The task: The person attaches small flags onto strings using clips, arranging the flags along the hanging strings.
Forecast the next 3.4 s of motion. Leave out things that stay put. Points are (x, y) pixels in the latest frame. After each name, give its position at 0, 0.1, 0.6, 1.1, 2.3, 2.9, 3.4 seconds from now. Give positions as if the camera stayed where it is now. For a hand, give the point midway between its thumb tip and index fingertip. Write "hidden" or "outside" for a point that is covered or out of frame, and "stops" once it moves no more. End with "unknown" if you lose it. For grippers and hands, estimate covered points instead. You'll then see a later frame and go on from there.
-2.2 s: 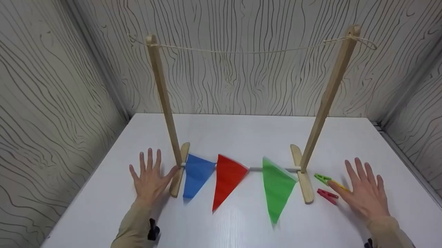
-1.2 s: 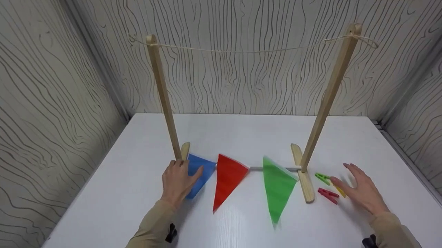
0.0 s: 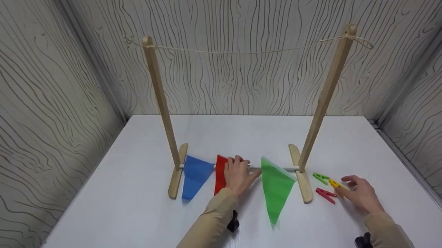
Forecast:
green triangular flag: (276, 186) (276, 186) (276, 186) (276, 186) (273, 174) (269, 159) (277, 151)
yellow clothespin: (336, 185) (336, 185) (336, 185) (338, 186) (332, 169) (320, 154) (319, 146)
left hand: (260, 173) (262, 173) (268, 172) (266, 171) (272, 164) (270, 150) (271, 141)
right hand: (343, 189) (343, 189) (344, 193) (346, 195) (338, 178) (330, 161) (331, 149)

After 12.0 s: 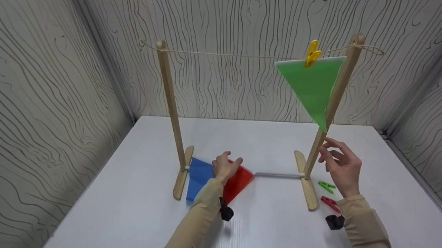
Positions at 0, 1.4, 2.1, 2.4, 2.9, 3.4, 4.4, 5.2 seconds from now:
red triangular flag: (236, 182) (236, 182) (236, 182) (236, 181) (237, 179) (237, 177) (236, 173) (236, 167)
green clothespin: (327, 186) (327, 186) (327, 186) (326, 185) (327, 185) (327, 185) (328, 182) (327, 171)
left hand: (241, 162) (236, 168) (236, 169) (235, 168) (235, 166) (233, 164) (236, 162) (238, 157)
right hand: (327, 151) (335, 184) (335, 189) (334, 190) (335, 192) (335, 193) (336, 190) (334, 180)

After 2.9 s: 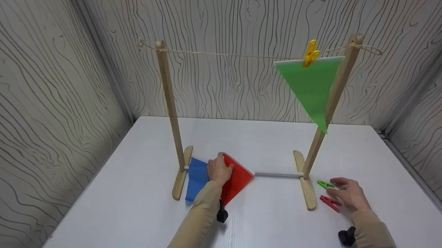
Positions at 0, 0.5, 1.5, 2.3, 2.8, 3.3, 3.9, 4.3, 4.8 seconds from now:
red triangular flag: (236, 178) (236, 177) (236, 173) (236, 167) (234, 156) (235, 148) (235, 137) (237, 134) (236, 129)
green clothespin: (326, 185) (326, 185) (327, 182) (326, 171) (325, 164) (325, 157) (332, 152) (332, 149) (329, 144)
left hand: (234, 166) (232, 164) (235, 162) (237, 157) (238, 149) (239, 142) (238, 132) (235, 125) (232, 117)
right hand: (334, 191) (334, 192) (335, 189) (333, 179) (331, 171) (334, 164) (342, 158) (345, 155) (343, 149)

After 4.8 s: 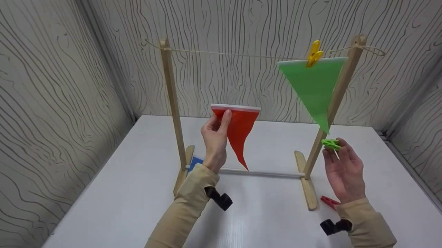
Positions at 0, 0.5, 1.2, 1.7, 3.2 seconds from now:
red triangular flag: (238, 128) (242, 124) (245, 111) (244, 103) (251, 90)
green clothespin: (331, 144) (330, 136) (323, 119) (315, 103) (278, 67)
left hand: (234, 116) (236, 110) (235, 98) (236, 92) (241, 77)
right hand: (345, 150) (344, 141) (340, 123) (331, 107) (291, 69)

